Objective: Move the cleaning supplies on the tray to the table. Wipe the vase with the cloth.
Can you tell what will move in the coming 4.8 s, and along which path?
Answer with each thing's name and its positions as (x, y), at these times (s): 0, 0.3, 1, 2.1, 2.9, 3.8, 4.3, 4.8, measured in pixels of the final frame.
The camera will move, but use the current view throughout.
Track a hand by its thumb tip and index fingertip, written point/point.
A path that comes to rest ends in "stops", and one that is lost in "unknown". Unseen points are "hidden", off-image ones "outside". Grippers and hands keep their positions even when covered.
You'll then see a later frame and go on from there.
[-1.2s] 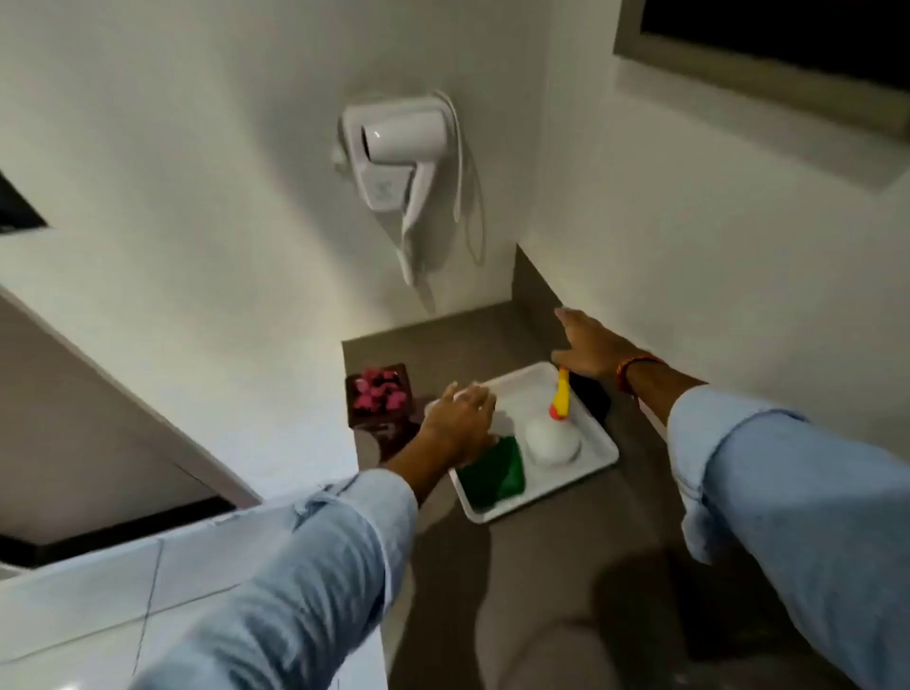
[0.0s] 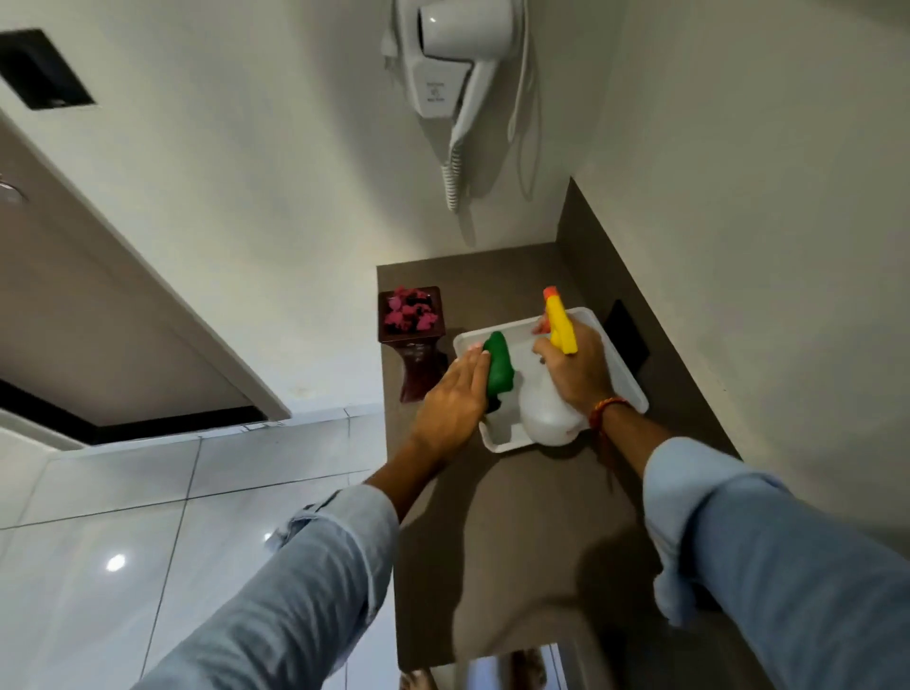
green cloth: (498, 366) (387, 428) (395, 416) (376, 367) (438, 376) (437, 387) (437, 393) (477, 376)
white spray bottle with yellow nozzle: (552, 387) (455, 497) (551, 379) (573, 376) stops
left hand: (491, 403)/(481, 354) (393, 466)/(378, 414) (404, 436)/(391, 417) (399, 369)/(380, 373) (450, 393)/(429, 376) unknown
right hand: (540, 339)/(539, 323) (434, 438)/(442, 448) (532, 338)/(547, 311) (432, 336)/(423, 275) (434, 336)/(434, 279) (431, 336)/(434, 279) (433, 336)/(433, 281) (491, 341)/(472, 373)

